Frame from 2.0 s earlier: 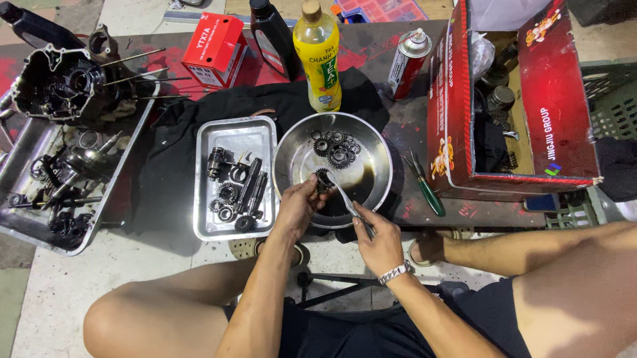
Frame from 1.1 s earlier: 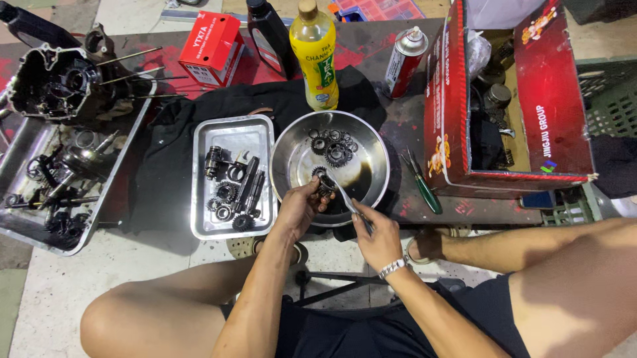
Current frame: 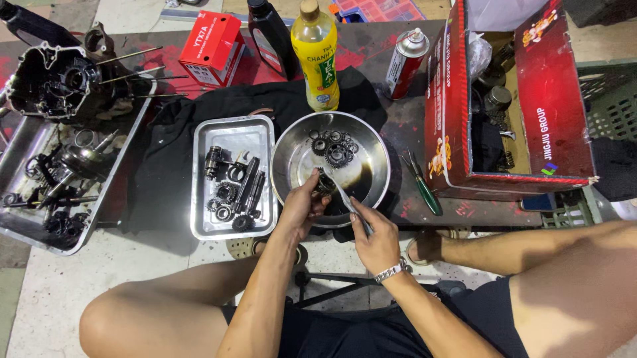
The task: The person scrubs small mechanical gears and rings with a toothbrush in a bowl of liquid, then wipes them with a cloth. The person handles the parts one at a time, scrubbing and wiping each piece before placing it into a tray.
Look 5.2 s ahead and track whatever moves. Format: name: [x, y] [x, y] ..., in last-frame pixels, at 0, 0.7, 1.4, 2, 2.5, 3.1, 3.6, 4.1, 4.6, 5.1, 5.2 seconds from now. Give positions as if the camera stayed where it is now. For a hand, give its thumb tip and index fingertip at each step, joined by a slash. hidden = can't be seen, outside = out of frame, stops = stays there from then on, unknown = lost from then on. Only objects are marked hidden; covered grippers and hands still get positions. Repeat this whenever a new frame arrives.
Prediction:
thick dark metal gear: [324, 185] [320, 185] [308, 180] [314, 181] [324, 169] [327, 175] [326, 171] [320, 170] [322, 175] stops
left hand: [315, 170]/[324, 188] [313, 170]/[320, 192] [298, 168]/[308, 182] [307, 170]/[329, 176] [324, 176]/[321, 158] [331, 186]/[323, 163] [332, 180]/[319, 165] [325, 176]/[316, 167] [316, 169]/[317, 174] [311, 169]/[320, 178] [311, 169]/[320, 179]
right hand: [354, 216]/[354, 198] [353, 223]/[352, 204] [357, 226]/[357, 210] [361, 220]/[362, 203] [365, 217]/[368, 202] [360, 222]/[360, 210] [363, 211]/[365, 194] [360, 214]/[360, 199] [355, 218]/[355, 201] [351, 213]/[349, 196] [355, 215]/[354, 196]

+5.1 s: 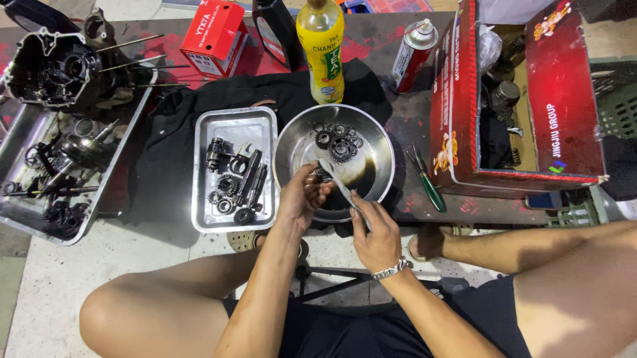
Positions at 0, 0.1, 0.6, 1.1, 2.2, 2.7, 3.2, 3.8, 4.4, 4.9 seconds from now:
gray toothbrush: [344, 191] [348, 191] [349, 198] [349, 199] [347, 204] [365, 203] [370, 183] [352, 184] [359, 188] [356, 188]
thick dark metal gear: [323, 173] [326, 174] [326, 172] [327, 171] [316, 162] [317, 162] [318, 156] [327, 161] stops
left hand: [314, 164]/[322, 174] [314, 165]/[322, 175] [314, 165]/[323, 173] [319, 165]/[322, 171] [308, 166]/[314, 166] [302, 161]/[316, 151] [304, 158]/[317, 158] [313, 166]/[322, 163] [308, 160]/[319, 154] [310, 162]/[324, 154]
right hand: [353, 211]/[352, 193] [358, 213]/[358, 193] [356, 217]/[357, 202] [353, 219]/[356, 203] [354, 225]/[354, 211] [373, 216]/[372, 201] [376, 202]/[379, 188] [357, 205]/[359, 192] [365, 210]/[365, 198] [363, 212]/[366, 199]

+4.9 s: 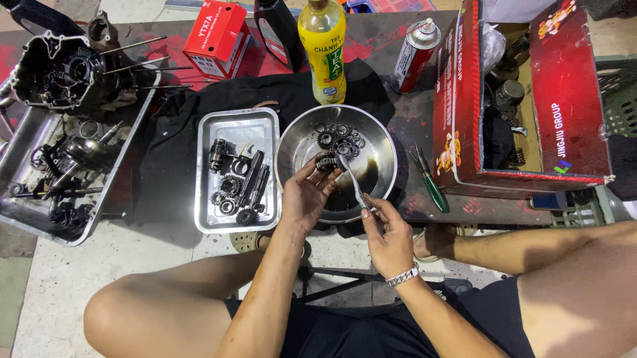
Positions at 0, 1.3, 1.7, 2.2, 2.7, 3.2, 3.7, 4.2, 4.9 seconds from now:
left hand: [311, 162]/[325, 154] [321, 167]/[331, 161] [324, 170]/[333, 168] [324, 169]/[331, 159] [328, 171]/[330, 162] [326, 172]/[327, 162] [332, 173]/[322, 161] [314, 167]/[314, 156] [316, 163]/[331, 152]

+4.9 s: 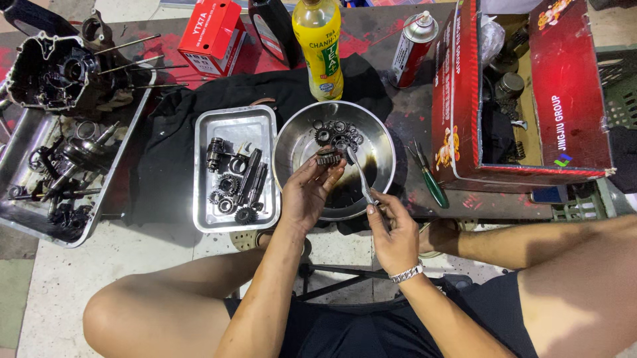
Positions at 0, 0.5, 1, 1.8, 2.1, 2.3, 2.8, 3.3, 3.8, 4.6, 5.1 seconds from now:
gray toothbrush: [364, 184] [364, 182] [364, 183] [379, 173] [378, 172] [376, 172] [377, 174] [374, 173] stops
thick dark metal gear: [328, 157] [332, 157] [335, 158] [320, 161] [322, 162] [325, 162] hidden hidden hidden [329, 185] [254, 146]
left hand: [313, 160]/[329, 150] [318, 161]/[329, 145] [329, 168]/[329, 143] [317, 171]/[315, 147] [317, 171]/[315, 149] [323, 171]/[317, 148] [334, 185]/[346, 166] [338, 188]/[348, 168] [338, 188]/[347, 169] [333, 195]/[330, 172] [245, 137]/[251, 141]
right hand: [369, 208]/[371, 194] [368, 207]/[371, 191] [368, 208]/[371, 193] [383, 198]/[385, 183] [382, 197]/[384, 183] [381, 197]/[383, 183] [380, 199]/[383, 185] stops

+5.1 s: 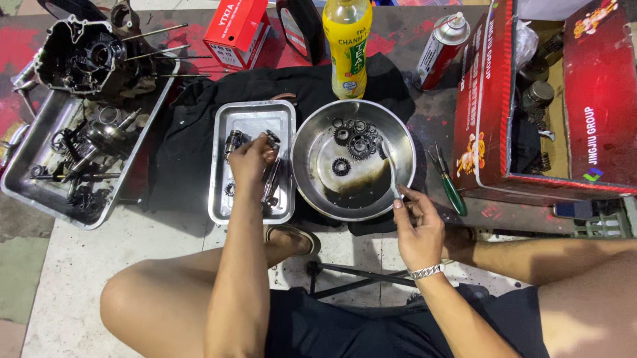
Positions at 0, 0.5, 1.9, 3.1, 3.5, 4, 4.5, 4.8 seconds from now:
gray toothbrush: [393, 176] [393, 176] [410, 147] [419, 159] [412, 167] stops
small flat metal gear: [340, 166] [340, 166] [280, 144] [344, 169] [349, 179] stops
round steel bowl: [353, 159] [353, 159] [284, 132] [357, 160] [363, 174] stops
small black wiping cloth: [525, 145] [525, 145] [525, 145] [525, 145] [525, 145] [525, 145] [520, 149] [595, 79]
left hand: [265, 131]/[270, 136] [253, 125]/[243, 118] [237, 174]/[238, 174] [316, 185]/[313, 188] [318, 169]/[296, 160] [309, 145]/[341, 127] [312, 151]/[354, 138] [321, 153]/[365, 139]
right hand: [395, 203]/[399, 189] [398, 203]/[401, 193] [381, 169]/[394, 176] [413, 183]/[421, 168] [478, 158]/[498, 140] [565, 104]/[570, 110] [517, 136]/[522, 127] outside

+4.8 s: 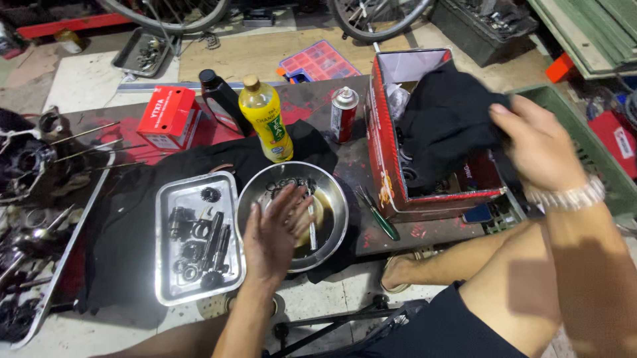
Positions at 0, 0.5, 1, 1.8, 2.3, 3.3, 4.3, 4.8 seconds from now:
small black wiping cloth: [448, 121] [363, 230] [348, 228] [357, 237] [359, 221] [364, 240] [371, 240] [386, 238]
left hand: [252, 203]/[293, 186] [331, 241]/[366, 230] [317, 240]/[351, 211] [342, 239]/[327, 192] [325, 234]/[340, 197] [342, 229]/[309, 201] [391, 262]/[374, 212] [380, 277]/[370, 249]
right hand: [491, 114]/[490, 107] [359, 201]/[356, 201] [353, 225]/[350, 206] [370, 226]/[363, 209] [354, 219]/[361, 201] [358, 245]/[344, 229] [369, 232]/[365, 220] [373, 219]/[359, 216]

